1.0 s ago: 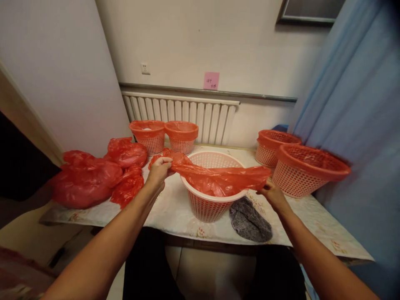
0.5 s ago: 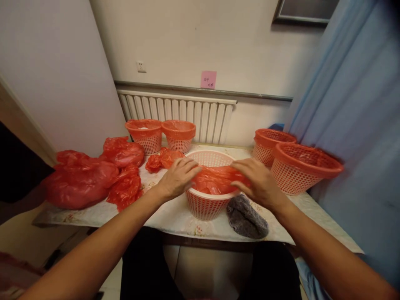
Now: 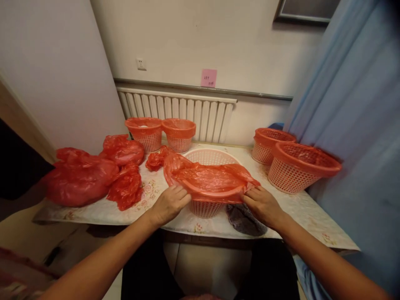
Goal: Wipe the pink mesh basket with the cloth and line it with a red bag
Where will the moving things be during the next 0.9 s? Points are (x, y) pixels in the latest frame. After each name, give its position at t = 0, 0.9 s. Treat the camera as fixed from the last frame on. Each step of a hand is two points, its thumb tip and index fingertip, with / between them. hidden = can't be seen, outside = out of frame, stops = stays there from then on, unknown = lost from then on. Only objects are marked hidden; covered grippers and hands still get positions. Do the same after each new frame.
left hand: (187, 198)/(185, 203) (192, 169)/(192, 165)
right hand: (246, 200)/(242, 203) (233, 165)/(231, 167)

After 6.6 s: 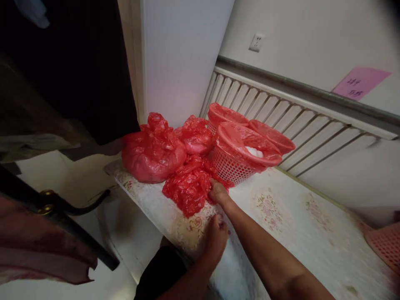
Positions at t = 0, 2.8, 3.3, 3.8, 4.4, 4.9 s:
red plastic bag with white contents: (153, 152) hidden (280, 225) (286, 225) (297, 219) (306, 216)

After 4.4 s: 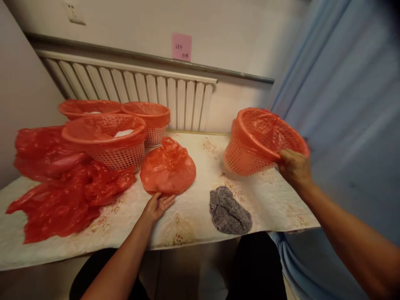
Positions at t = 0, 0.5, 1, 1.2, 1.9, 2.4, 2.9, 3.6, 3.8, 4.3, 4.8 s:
red plastic bag with white contents: (168, 169) (168, 163) (158, 151) stops
pink mesh basket: (259, 146) (241, 168) (194, 208) (194, 212) (192, 220) (189, 224) (191, 221) (191, 219) (190, 219) (190, 225) (195, 222)
red plastic bag: (270, 133) (253, 154) (196, 197) (195, 203) (193, 213) (190, 218) (188, 220) (190, 219) (188, 219) (189, 219) (196, 197)
left hand: (163, 193)/(168, 190) (166, 180)/(165, 177) (146, 186)/(149, 184) (138, 199)/(143, 196) (128, 235)/(124, 226) (153, 252)/(164, 250) (157, 249)/(163, 242) (150, 233)/(162, 222) (147, 237)/(162, 227) (133, 217)/(141, 222) (143, 184)/(139, 179)
right hand: (276, 158)/(283, 163) (285, 185)/(286, 193) (231, 229)/(229, 232) (228, 246)/(218, 233) (224, 243)/(224, 242) (215, 233)/(230, 241) (217, 231)/(232, 241) (215, 231)/(231, 242) (215, 230)/(231, 242) (217, 224)/(233, 238) (246, 188)/(248, 178)

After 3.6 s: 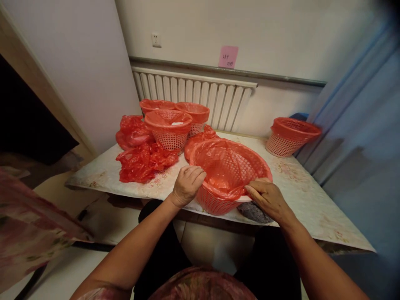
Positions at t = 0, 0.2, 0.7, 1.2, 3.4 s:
left hand: (199, 178)/(207, 174) (199, 179)/(208, 176) (191, 166)/(196, 170) (195, 151)/(193, 149) (208, 152)/(209, 150)
right hand: (243, 186)/(254, 199) (243, 186)/(255, 199) (246, 182)/(257, 195) (273, 168)/(276, 163) (261, 117)/(259, 120)

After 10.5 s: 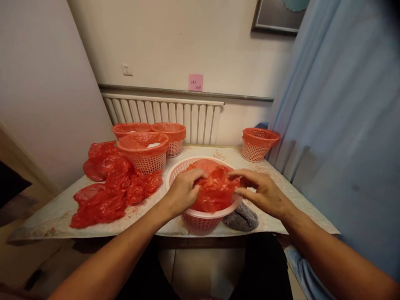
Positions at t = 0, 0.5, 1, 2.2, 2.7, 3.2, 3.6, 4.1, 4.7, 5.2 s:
red plastic bag with white contents: (212, 187) (206, 188) (201, 186) (202, 185) (202, 191) (202, 187) (202, 185) (208, 189) stops
left hand: (195, 187)/(208, 184) (182, 196)/(193, 195) (179, 184)/(184, 178) (177, 158)/(176, 159) (181, 173)/(182, 171) (168, 170)/(167, 168) (190, 189)/(195, 188) (188, 199)/(190, 193) (196, 185)/(198, 187) (184, 199)/(188, 198)
right hand: (234, 188)/(227, 176) (203, 167)/(201, 167) (205, 163)/(205, 169) (214, 153)/(216, 155) (217, 166)/(216, 170) (239, 164)/(238, 161) (226, 189)/(226, 193) (242, 192)/(240, 195) (235, 203)/(234, 188) (245, 198)/(240, 196)

